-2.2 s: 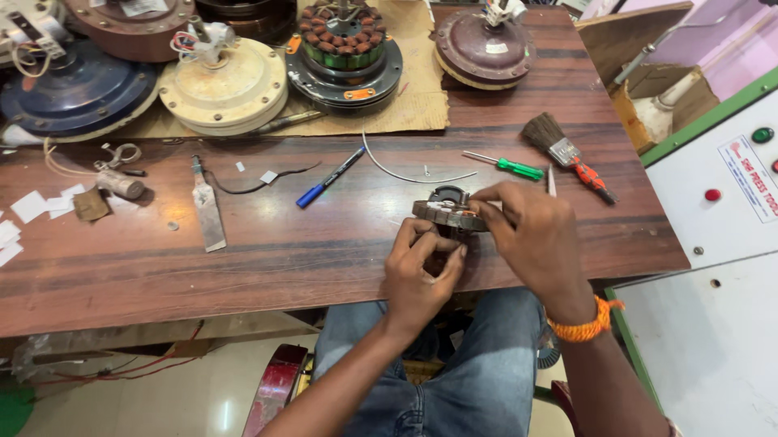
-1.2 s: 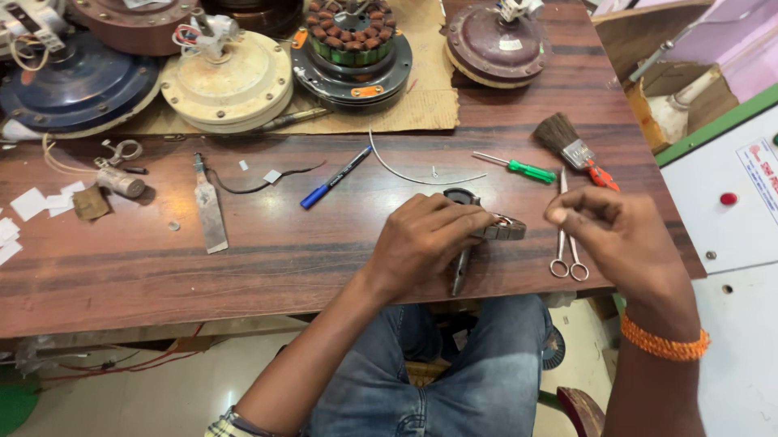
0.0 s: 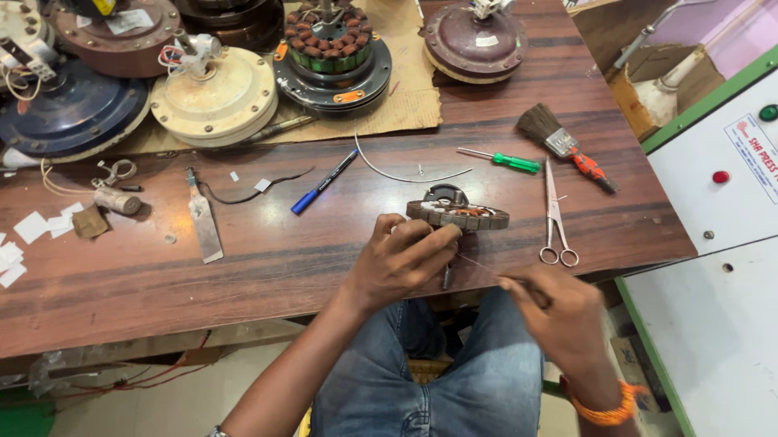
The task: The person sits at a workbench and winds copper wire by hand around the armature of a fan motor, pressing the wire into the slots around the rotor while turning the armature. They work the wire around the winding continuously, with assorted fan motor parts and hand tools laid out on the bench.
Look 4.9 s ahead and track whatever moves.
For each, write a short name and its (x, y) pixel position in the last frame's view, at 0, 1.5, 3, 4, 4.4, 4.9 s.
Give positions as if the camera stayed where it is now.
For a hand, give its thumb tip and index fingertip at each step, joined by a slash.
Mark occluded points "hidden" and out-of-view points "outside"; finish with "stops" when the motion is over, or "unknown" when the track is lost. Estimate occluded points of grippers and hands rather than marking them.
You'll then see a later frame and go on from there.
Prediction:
thin copper wire: (479, 266) (524, 222) (465, 202) (518, 212) (471, 256) (462, 268)
left hand: (442, 258)/(453, 246) (467, 233)/(478, 207) (454, 247)/(446, 243) (463, 238)/(475, 207) (463, 238)/(473, 206) (454, 270)/(464, 252)
right hand: (503, 280)/(508, 268) (559, 230)/(552, 224) (474, 204)/(479, 197) (542, 213)/(541, 211) (481, 270)/(488, 263) (469, 282)/(466, 275)

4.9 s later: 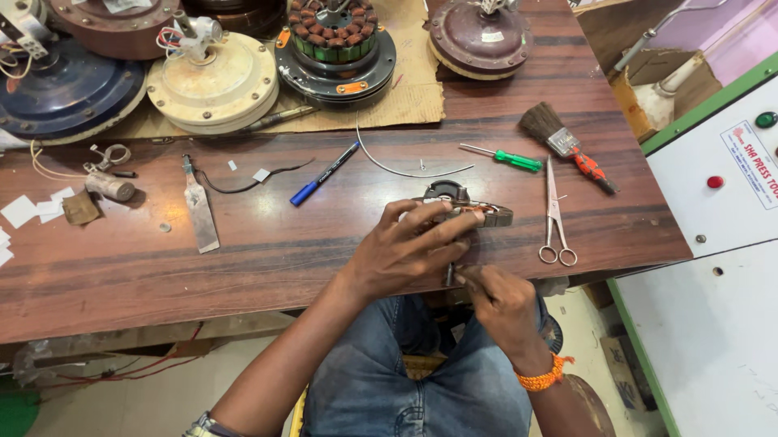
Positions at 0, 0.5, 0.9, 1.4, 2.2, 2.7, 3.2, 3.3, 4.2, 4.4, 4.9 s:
thin copper wire: (459, 265) (483, 235) (468, 193) (511, 192) (467, 245) (470, 271) (465, 198) (464, 196) (511, 194) (524, 206) (479, 244)
left hand: (452, 267)/(463, 249) (460, 247)/(451, 243) (460, 234)/(450, 234) (472, 233)/(485, 208) (462, 231)/(482, 202) (449, 264)/(459, 254) (462, 243)/(451, 240) (464, 240)/(453, 240) (465, 239)/(478, 214) (465, 229)/(484, 203) (472, 232)/(489, 202)
right hand: (466, 279)/(464, 272) (493, 235)/(506, 234) (472, 187)/(478, 180) (527, 177)/(532, 172) (475, 256)/(477, 257) (477, 282)/(483, 274) (471, 199)/(472, 193) (468, 194)/(468, 190) (530, 181)/(537, 181) (555, 204)/(554, 205) (496, 264)/(488, 248)

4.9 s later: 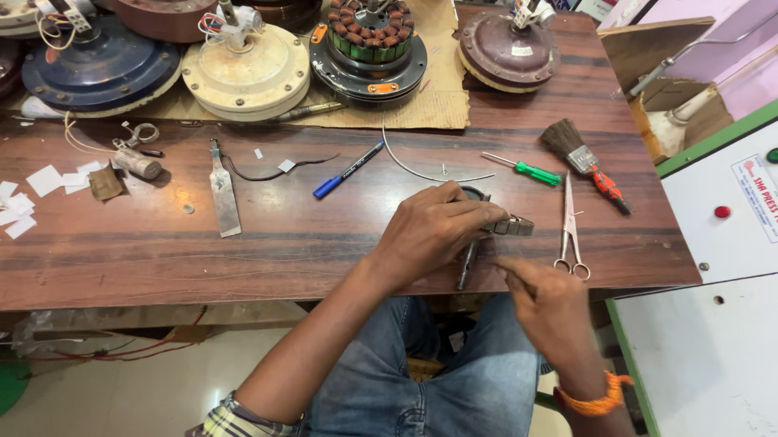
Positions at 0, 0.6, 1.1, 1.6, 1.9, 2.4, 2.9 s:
fan motor armature: (487, 223) (480, 220) (473, 216) (481, 219) (486, 224) (484, 224) (480, 219)
thin copper wire: (491, 252) (483, 282) (481, 200) (510, 207) (524, 225) (480, 246) (492, 275)
left hand: (488, 239)/(508, 211) (461, 274)/(476, 264) (472, 242)/(469, 235) (482, 243)/(480, 229) (479, 247)/(502, 210) (473, 261)/(503, 225) (470, 261)/(473, 249)
right hand: (506, 273)/(499, 257) (495, 300)/(499, 292) (489, 199)/(491, 191) (525, 201)/(525, 202) (547, 236)/(543, 232) (490, 257)/(487, 249) (512, 296)/(518, 286)

